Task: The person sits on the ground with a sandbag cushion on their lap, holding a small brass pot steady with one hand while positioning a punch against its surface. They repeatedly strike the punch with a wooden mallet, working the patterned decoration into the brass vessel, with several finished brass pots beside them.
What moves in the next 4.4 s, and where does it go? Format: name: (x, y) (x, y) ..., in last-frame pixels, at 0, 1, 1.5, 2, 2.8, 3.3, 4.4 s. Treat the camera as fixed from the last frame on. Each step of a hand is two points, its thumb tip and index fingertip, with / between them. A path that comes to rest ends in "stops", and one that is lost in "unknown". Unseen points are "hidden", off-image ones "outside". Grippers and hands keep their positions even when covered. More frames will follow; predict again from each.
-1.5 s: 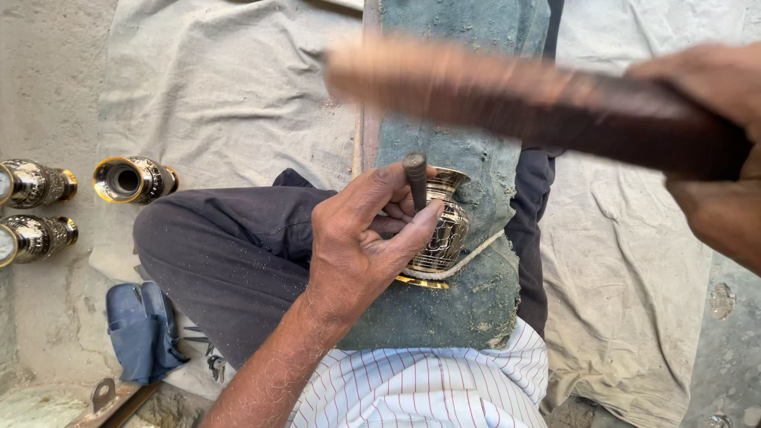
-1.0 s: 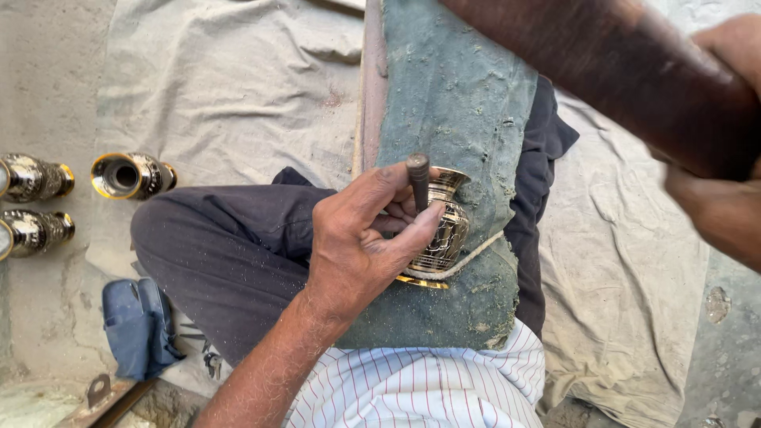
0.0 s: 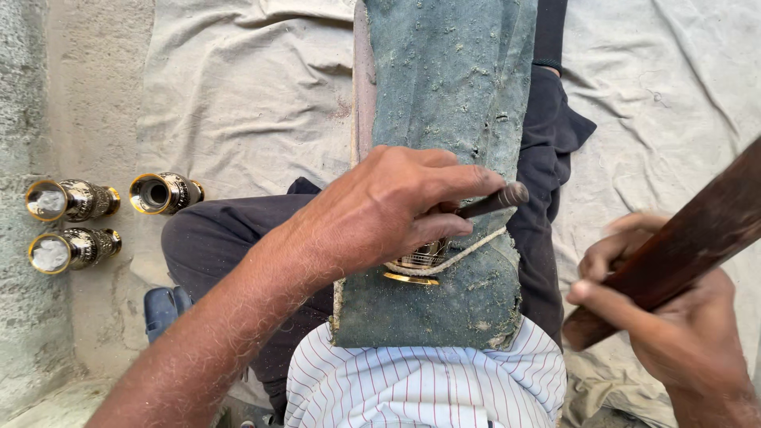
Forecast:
dark wooden mallet stick: (684, 244) (588, 203) (720, 149) (736, 145) (740, 152) outside outside
metal punch: (487, 203) (481, 204) (488, 191) (489, 185) (493, 182) (496, 181) (490, 187)
left hand: (473, 236)/(506, 181) (472, 229)/(496, 186) (470, 225)/(491, 175) (471, 220)/(494, 164) (475, 219)/(500, 159) stops
right hand: (586, 280)/(618, 235) (632, 269)/(638, 231) (613, 222)/(636, 181) (632, 224)/(651, 177) (630, 218)/(651, 166) (680, 219)/(703, 177) (731, 250)/(755, 220)

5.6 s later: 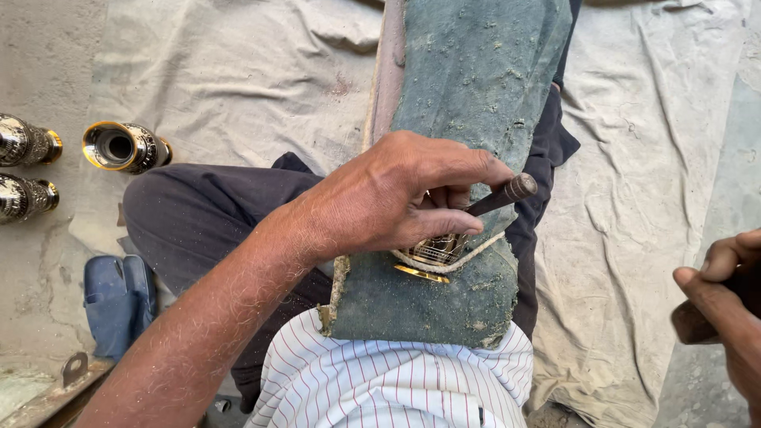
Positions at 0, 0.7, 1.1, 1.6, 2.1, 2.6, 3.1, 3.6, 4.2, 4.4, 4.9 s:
dark wooden mallet stick: (719, 309) (659, 229) (664, 133) (599, 110) (619, 83) (644, 50) (582, 170) (590, 207) (685, 200) (698, 297) (661, 248)
metal punch: (499, 197) (503, 202) (425, 172) (432, 176) (429, 184) (427, 189) (382, 176) (388, 184) (486, 192) (493, 193) (514, 221)
small engraved brass pot: (435, 248) (435, 248) (435, 248) (435, 248) (435, 248) (435, 248) (437, 219) (439, 217) (443, 256) stops
left hand: (473, 233)/(514, 176) (480, 241)/(516, 187) (446, 205)/(429, 171) (456, 207)/(436, 171) (455, 211)/(436, 180) (450, 211)/(435, 191) (400, 202)/(402, 174) (398, 217)/(398, 181) (475, 234)/(495, 173) (479, 238)/(500, 178) (480, 250)/(513, 207)
right hand: (680, 272)/(709, 251) (675, 286)/(693, 274) (703, 225)/(725, 212) (721, 185)/(740, 162) (726, 190)/(746, 165) (740, 163)/(754, 132) (527, 272)/(539, 235) (497, 285)/(513, 245) (593, 301)/(636, 251) (589, 333)/(627, 268) (612, 340)/(650, 309)

